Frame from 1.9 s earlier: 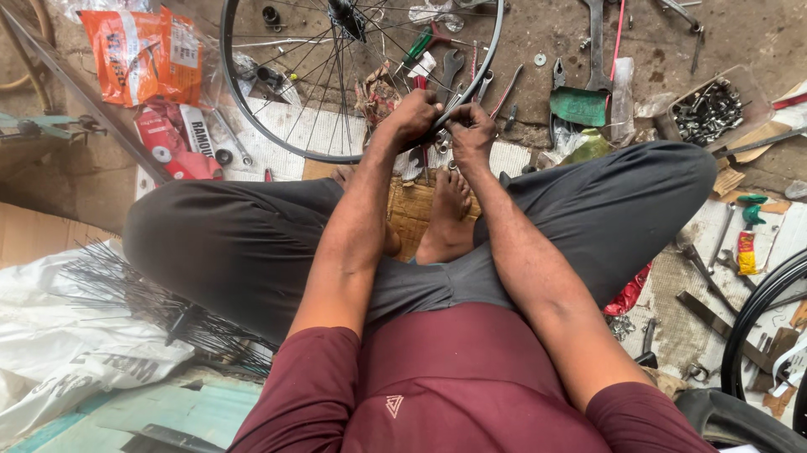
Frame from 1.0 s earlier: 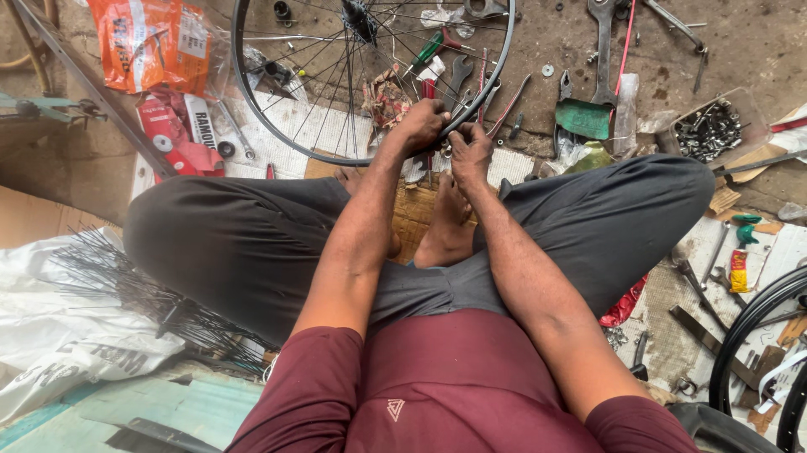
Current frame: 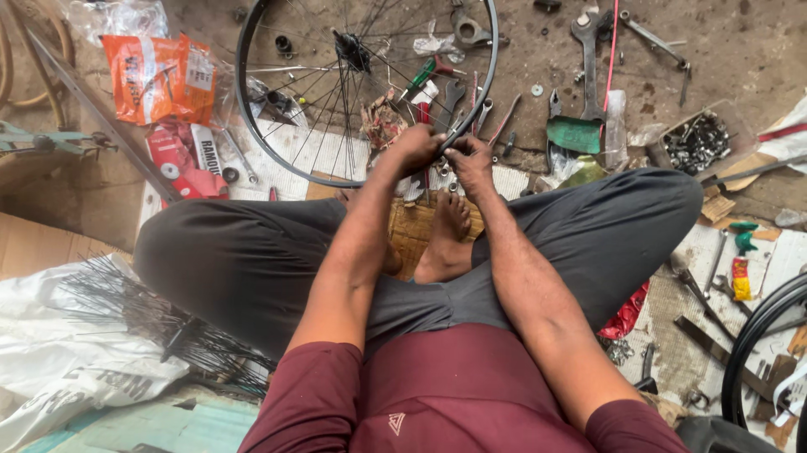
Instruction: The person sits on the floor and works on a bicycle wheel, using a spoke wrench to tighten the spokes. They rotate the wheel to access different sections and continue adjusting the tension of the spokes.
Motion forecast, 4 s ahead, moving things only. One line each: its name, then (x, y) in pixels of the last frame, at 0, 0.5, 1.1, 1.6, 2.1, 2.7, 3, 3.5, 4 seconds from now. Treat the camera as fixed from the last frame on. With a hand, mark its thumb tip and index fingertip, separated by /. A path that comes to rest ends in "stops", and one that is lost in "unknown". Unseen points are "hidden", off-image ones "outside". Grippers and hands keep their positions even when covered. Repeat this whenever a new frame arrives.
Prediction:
spoked bicycle wheel: (363, 58) (366, 59) (367, 60) (368, 60) (368, 58) (373, 57) (363, 58) (363, 62) (334, 45)
left hand: (443, 135)/(437, 143) (444, 138)/(437, 147) (449, 142)/(441, 152) (445, 144)/(441, 153) (446, 145)/(441, 152) (444, 150)/(441, 152) (445, 148)/(442, 152) (449, 140)/(446, 149) (413, 157)/(406, 149)
right hand: (446, 151)/(447, 147) (446, 157)/(450, 150) (449, 156)/(451, 151) (449, 157)/(453, 153) (451, 151)/(453, 150) (450, 160)/(453, 153) (449, 156)/(450, 151) (447, 156)/(450, 153) (439, 168)/(436, 162)

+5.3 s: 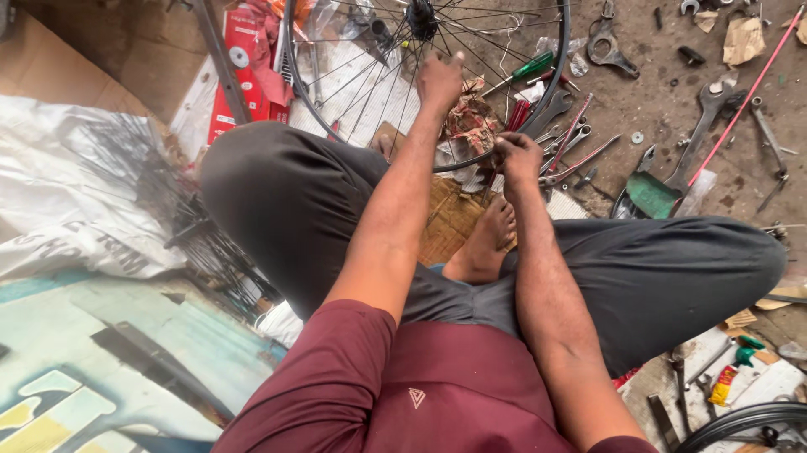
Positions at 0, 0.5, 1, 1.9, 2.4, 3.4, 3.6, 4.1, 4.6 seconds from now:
spoked bicycle wheel: (425, 31) (420, 32) (418, 27) (425, 29) (432, 33) (434, 37) (439, 29) (431, 44) (444, 61)
dirty brown and red rag: (470, 122) (470, 122) (470, 122) (470, 122) (470, 122) (449, 134) (446, 137) (657, 74) (106, 19)
left hand: (458, 56)/(443, 59) (483, 18)/(453, 9) (447, 60)/(434, 55) (449, 55)/(440, 66) (440, 60)/(445, 67) (447, 68)/(450, 76) (440, 79)/(445, 74) (436, 76)/(441, 81) (460, 132)/(460, 127)
right hand: (499, 139)/(499, 137) (501, 147)/(501, 145) (494, 140)/(498, 137) (467, 137)/(488, 142) (455, 143)/(466, 152) (469, 150)/(472, 123) (468, 145)/(466, 140) (665, 113)/(657, 117) (364, 114)/(363, 89)

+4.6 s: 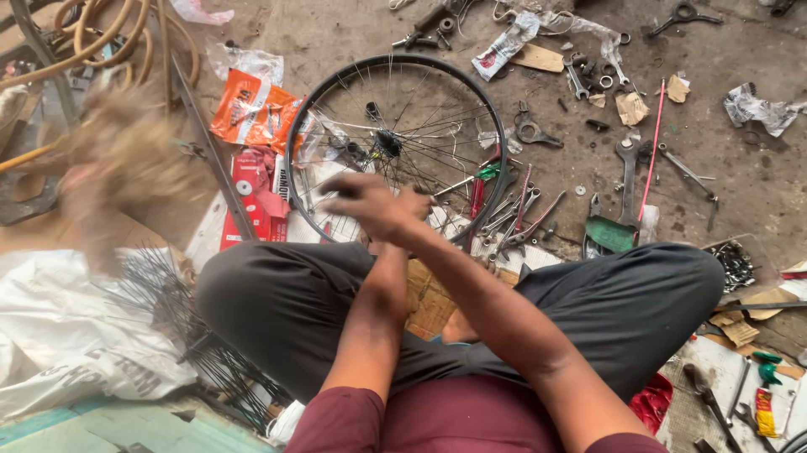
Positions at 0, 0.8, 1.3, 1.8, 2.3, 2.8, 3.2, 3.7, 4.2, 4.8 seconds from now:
spoked bicycle wheel: (396, 150) (390, 140) (393, 118) (397, 119) (394, 111) (396, 113) (399, 113) (395, 114) (395, 121) (397, 126)
dirty brown and red rag: (120, 170) (126, 215) stops
left hand: (423, 202)/(423, 198) (444, 202)/(444, 208) (450, 162)/(451, 175) (457, 169)/(455, 182) (454, 172)/(452, 181) (453, 172)/(450, 179) (457, 170)/(453, 179) (453, 180)/(451, 186) (461, 187)/(457, 196) (463, 190)/(454, 198)
right hand: (328, 199)/(325, 181) (475, 206)/(475, 201) (465, 195)/(468, 186) (464, 193)/(462, 188) (456, 193)/(459, 190) (458, 191)/(465, 189) (461, 191)/(464, 187) (460, 197)/(463, 191) (463, 200)/(465, 194) (463, 203)/(465, 198)

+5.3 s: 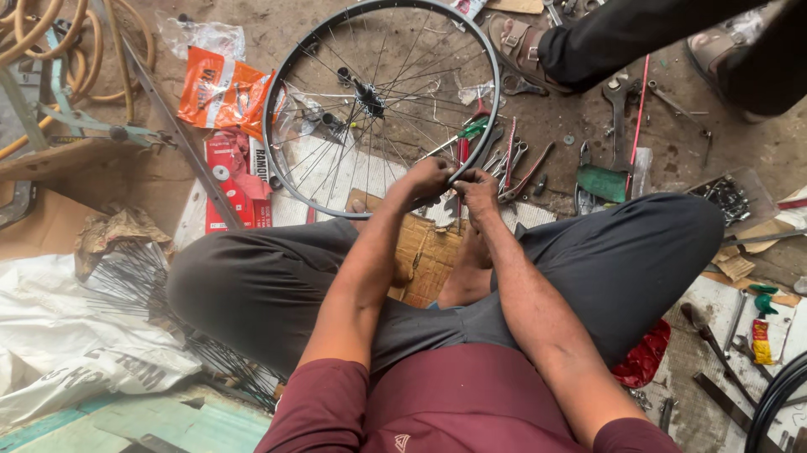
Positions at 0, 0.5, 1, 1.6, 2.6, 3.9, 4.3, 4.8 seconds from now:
spoked bicycle wheel: (380, 106) (366, 124) (363, 125) (365, 121) (371, 98) (369, 103) (368, 102) (382, 101)
left hand: (455, 170)/(452, 181) (418, 211)/(413, 221) (416, 199)/(416, 198) (437, 202)/(432, 204) (448, 156)/(449, 166) (445, 159)/(448, 169) (444, 158)/(446, 167) (453, 163)/(452, 173)
right hand: (454, 183)/(457, 179) (477, 171)/(476, 167) (474, 153)/(471, 147) (471, 157)/(472, 154) (448, 175)/(450, 171) (447, 174)/(447, 171) (446, 175)/(447, 170) (454, 176)/(455, 170)

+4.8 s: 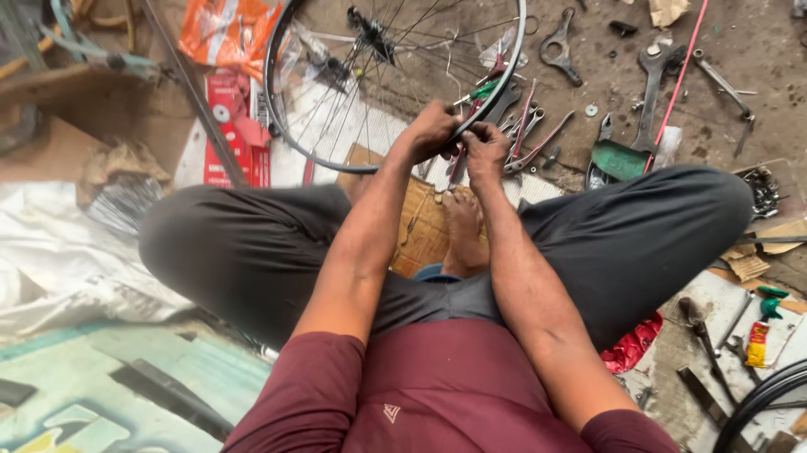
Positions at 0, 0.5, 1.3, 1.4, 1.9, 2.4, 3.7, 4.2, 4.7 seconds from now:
spoked bicycle wheel: (391, 48) (385, 63) (375, 53) (373, 51) (376, 67) stops
left hand: (463, 122)/(462, 133) (457, 127)/(457, 139) (456, 121)/(455, 134) (457, 120)/(456, 136) (459, 132)/(458, 143) (463, 131)/(459, 148) (460, 141)/(455, 152) (460, 135)/(455, 146) (459, 134)/(458, 147)
right hand: (463, 136)/(465, 131) (458, 144)/(460, 141) (458, 145)/(459, 140) (460, 147)/(461, 139) (460, 149)/(463, 147) stops

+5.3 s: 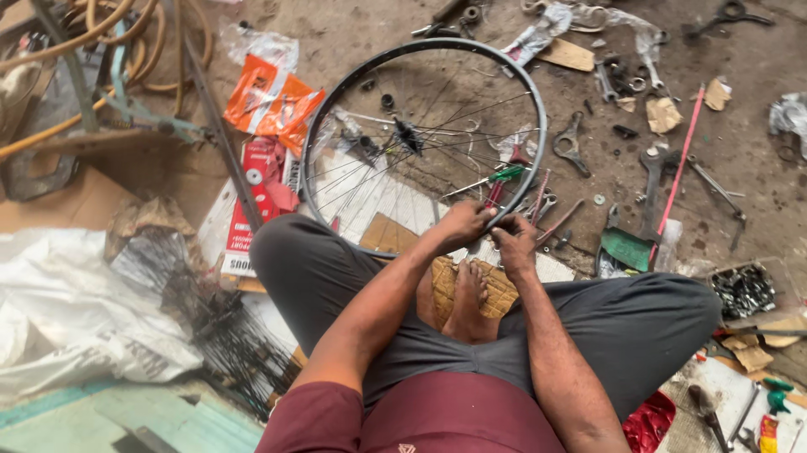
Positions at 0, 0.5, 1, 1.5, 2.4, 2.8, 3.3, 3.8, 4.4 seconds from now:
spoked bicycle wheel: (420, 145) (415, 151) (413, 149) (408, 146) (420, 124) (432, 120) (427, 128) stops
left hand: (491, 212)/(481, 221) (482, 227)/(478, 235) (429, 244)/(423, 243) (435, 164)/(431, 177) (440, 160)/(429, 149) (440, 170)/(443, 161) (439, 155)/(443, 155) (440, 174)/(441, 175) (446, 177)/(445, 172)
right hand: (494, 229)/(496, 225) (490, 238)/(491, 238) (493, 209)/(492, 202) (475, 182)/(477, 185) (440, 135)/(449, 135) (464, 170)/(471, 179) (457, 208)/(461, 218) (479, 190)/(492, 205) (436, 227)/(451, 232)

